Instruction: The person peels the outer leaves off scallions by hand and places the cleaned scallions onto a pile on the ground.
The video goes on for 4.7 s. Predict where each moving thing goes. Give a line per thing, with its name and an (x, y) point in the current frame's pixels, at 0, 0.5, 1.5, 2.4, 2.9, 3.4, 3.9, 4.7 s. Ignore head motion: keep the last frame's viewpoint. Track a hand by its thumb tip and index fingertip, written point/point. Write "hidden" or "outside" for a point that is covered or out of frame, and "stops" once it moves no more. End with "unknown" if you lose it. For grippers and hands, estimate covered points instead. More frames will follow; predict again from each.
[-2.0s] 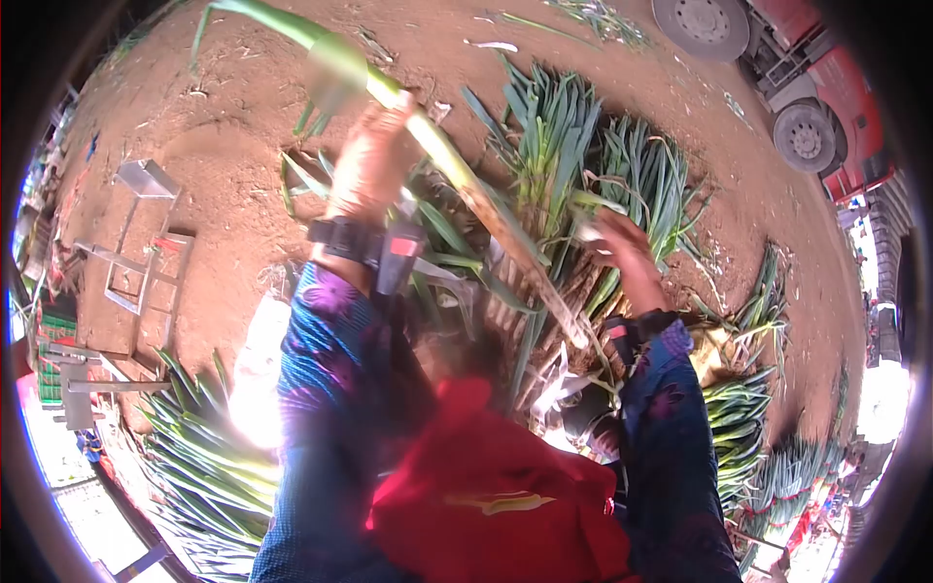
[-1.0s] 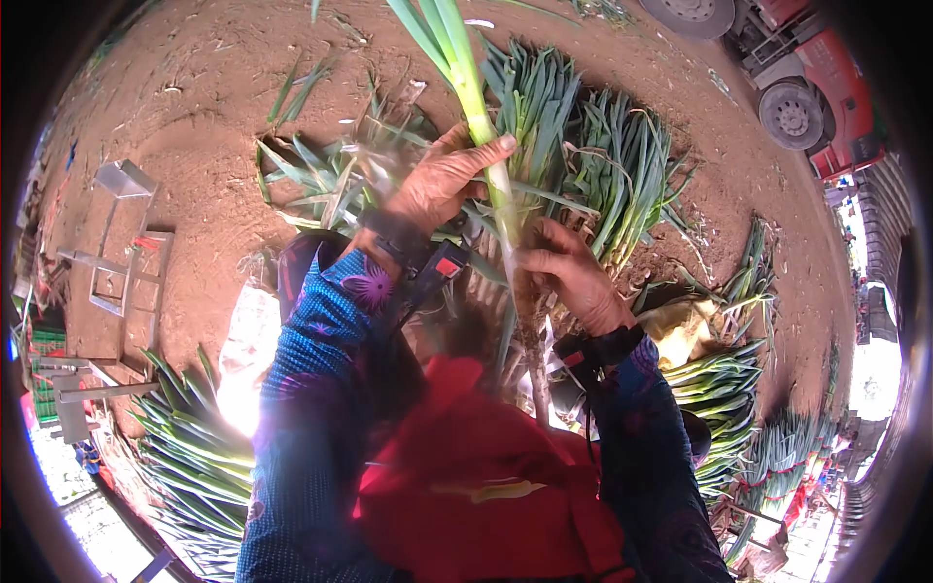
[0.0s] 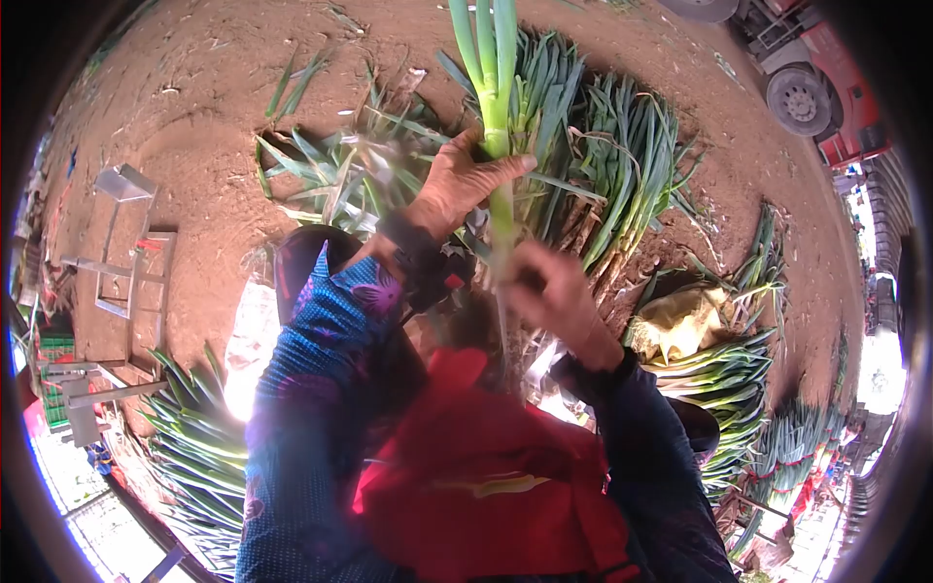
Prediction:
long scallion with white stalk: (500, 189) (452, 147) (460, 140) (495, 164) (435, 119) (448, 115) (482, 148) (463, 124)
left hand: (533, 152)/(515, 140) (446, 83)/(425, 90) (473, 96)/(460, 109) (517, 137)/(504, 136) (417, 77)/(414, 92) (438, 81)/(442, 82) (479, 101)/(486, 100) (432, 69)/(452, 76)
right hand: (515, 290)/(518, 285) (624, 260)/(615, 255) (487, 181)/(489, 157) (535, 228)/(539, 220) (650, 280)/(646, 273) (559, 207)/(558, 190) (519, 220)/(514, 209) (603, 246)/(585, 238)

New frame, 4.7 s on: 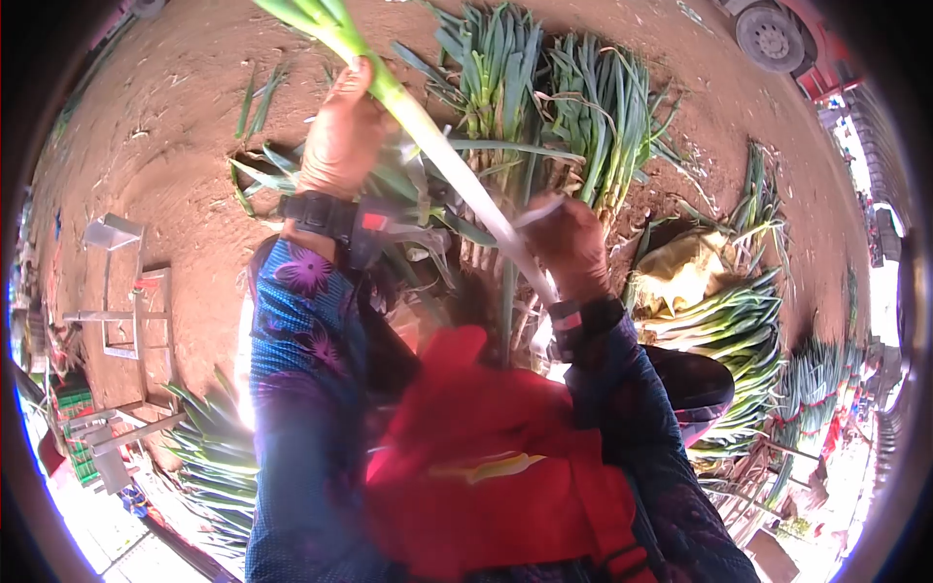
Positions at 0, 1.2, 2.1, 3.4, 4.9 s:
long scallion with white stalk: (401, 105) (500, 129) (576, 102) (728, 193) (704, 263)
left hand: (358, 60)/(382, 62) (490, 141)/(502, 112) (558, 154)/(571, 175) (728, 195)/(715, 198) (622, 244)/(614, 242)
right hand: (571, 199)/(552, 194) (507, 221)/(499, 210) (613, 213)/(562, 240) (743, 139)/(712, 140) (803, 260)/(790, 272)

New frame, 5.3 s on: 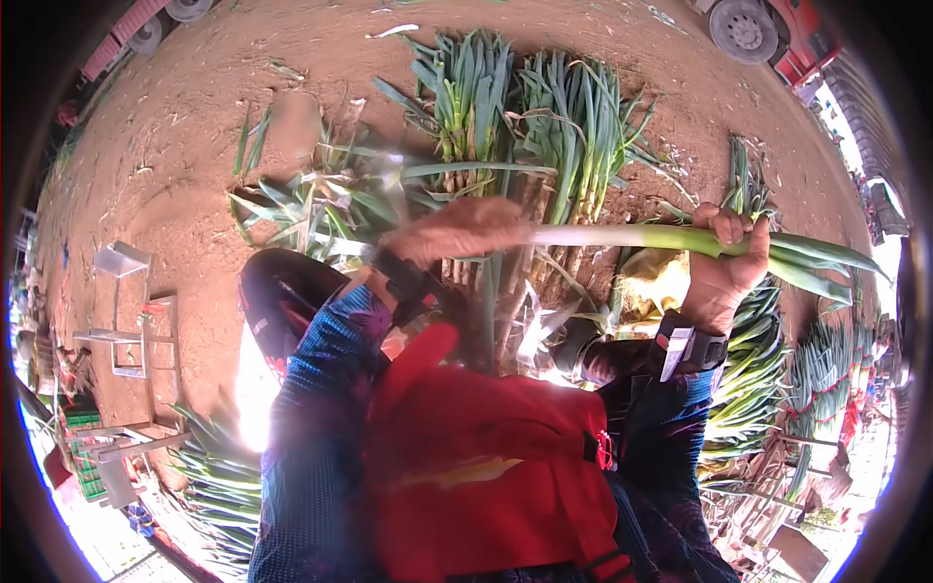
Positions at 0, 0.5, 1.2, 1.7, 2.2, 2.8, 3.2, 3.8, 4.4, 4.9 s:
long scallion with white stalk: (649, 236) (641, 233) (639, 239) (639, 222) (652, 208) (665, 216) (663, 217) (643, 232) (718, 270) (769, 307)
left hand: (531, 231)/(518, 232) (516, 214)/(519, 216) (255, 147)/(258, 154) (437, 192)/(453, 133) (526, 231)/(533, 207) (554, 239)/(552, 225) (551, 230)/(545, 220) (407, 141)/(411, 143) (269, 150)/(265, 139) (276, 162)/(280, 163)
right hand: (767, 222)/(749, 233) (768, 216)/(751, 230) (758, 240)/(752, 254) (728, 237)/(717, 232) (761, 218)/(737, 201) (759, 205)/(741, 200) (751, 208)/(734, 206) (756, 227)/(740, 221) (797, 281)/(785, 273) (833, 300)/(827, 303)

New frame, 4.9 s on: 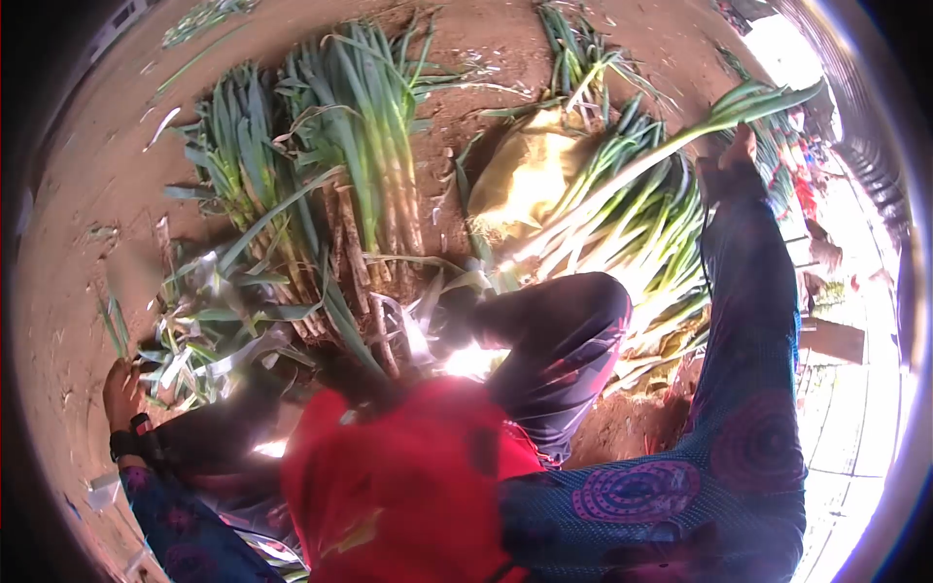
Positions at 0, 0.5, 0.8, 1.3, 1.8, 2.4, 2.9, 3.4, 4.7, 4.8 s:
thick scallion with a broad bent leaf: hidden hidden (359, 230) (373, 252) (355, 219) (299, 254) (154, 253) (178, 299) (299, 230) (299, 235)
left hand: (116, 366)/(121, 359) (160, 273)/(163, 269) (173, 273)/(172, 264) (185, 277)/(185, 270) (223, 290)/(220, 285) (258, 266)/(283, 274) (111, 271)/(132, 241) (152, 318)/(164, 286) (276, 274)/(297, 265) (278, 278)/(302, 272)
right hand: (727, 115)/(721, 121) (404, 200)/(397, 201) (367, 254)/(363, 253) (378, 317)/(377, 312) (369, 257)/(359, 264) (327, 306)/(314, 305) (248, 339)/(249, 354) (139, 287)/(157, 247) (291, 170)/(276, 169) (293, 163)/(276, 164)

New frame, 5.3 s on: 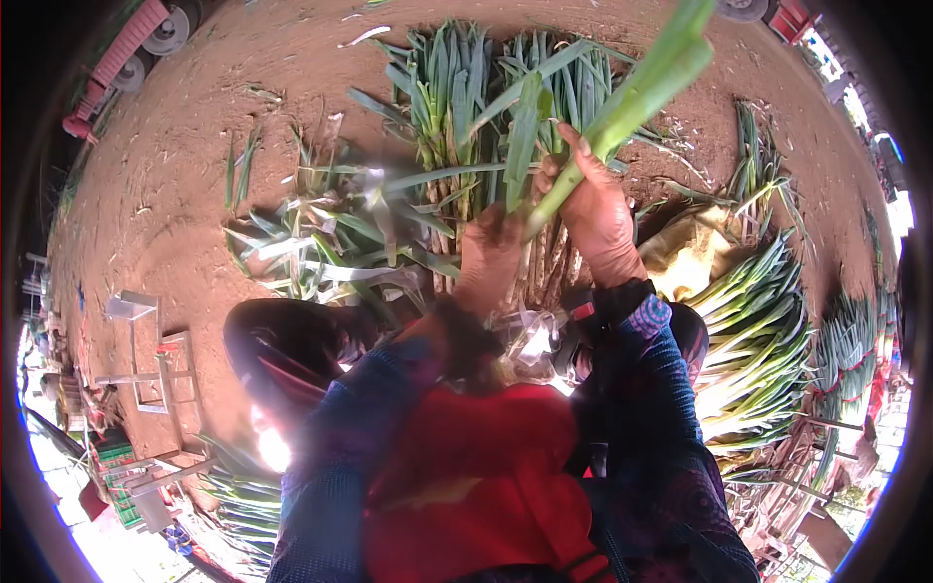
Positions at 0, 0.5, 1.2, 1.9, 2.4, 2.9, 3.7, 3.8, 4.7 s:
thick scallion with a broad bent leaf: (554, 201) (563, 219) (600, 213) (607, 228) (611, 236) (655, 230) (597, 189) (597, 180) (581, 208)
left hand: (524, 215)/(529, 216) (512, 206)/(524, 211) (396, 189)/(402, 194) (514, 279)/(532, 255) (455, 286)/(459, 289) (207, 239)/(210, 233) (564, 216)/(565, 188) (564, 214)/(562, 194) (555, 239)/(547, 223)
right hand: (587, 142)/(557, 133) (618, 157)/(574, 144) (705, 154)/(678, 140) (693, 148)/(668, 145) (692, 159)/(671, 156) (735, 208)/(716, 201) (666, 160)/(646, 157) (667, 155)/(640, 143) (641, 152)/(618, 154)

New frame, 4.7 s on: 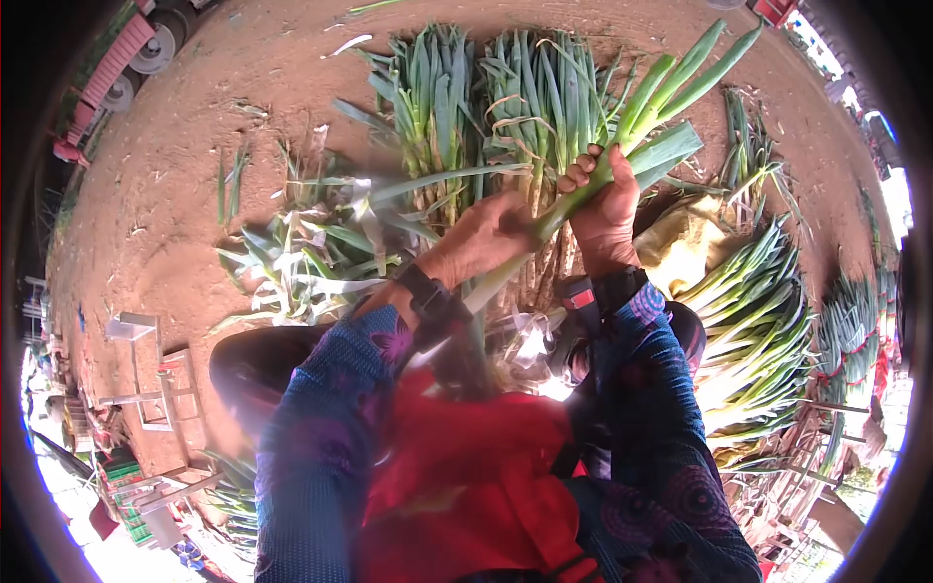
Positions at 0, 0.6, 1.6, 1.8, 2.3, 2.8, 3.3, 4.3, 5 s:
thick scallion with a broad bent leaf: (561, 210) (573, 205) (604, 160) (606, 162) (643, 174) (644, 190) (626, 180) (616, 195) (660, 218)
left hand: (536, 243)/(527, 227) (545, 235)/(540, 230) (561, 184)/(551, 154) (555, 190)/(558, 179) (580, 213)/(587, 186) (567, 203)/(580, 192) (568, 201)/(554, 186) (387, 176)/(396, 185) (195, 191)/(197, 188)
right hand: (620, 147)/(596, 151) (627, 146)/(602, 150) (641, 155)/(606, 141) (632, 152)/(603, 140) (680, 168)/(654, 155) (700, 176)/(671, 166) (678, 158)/(654, 149) (732, 176)/(707, 156) (782, 204)/(763, 183)

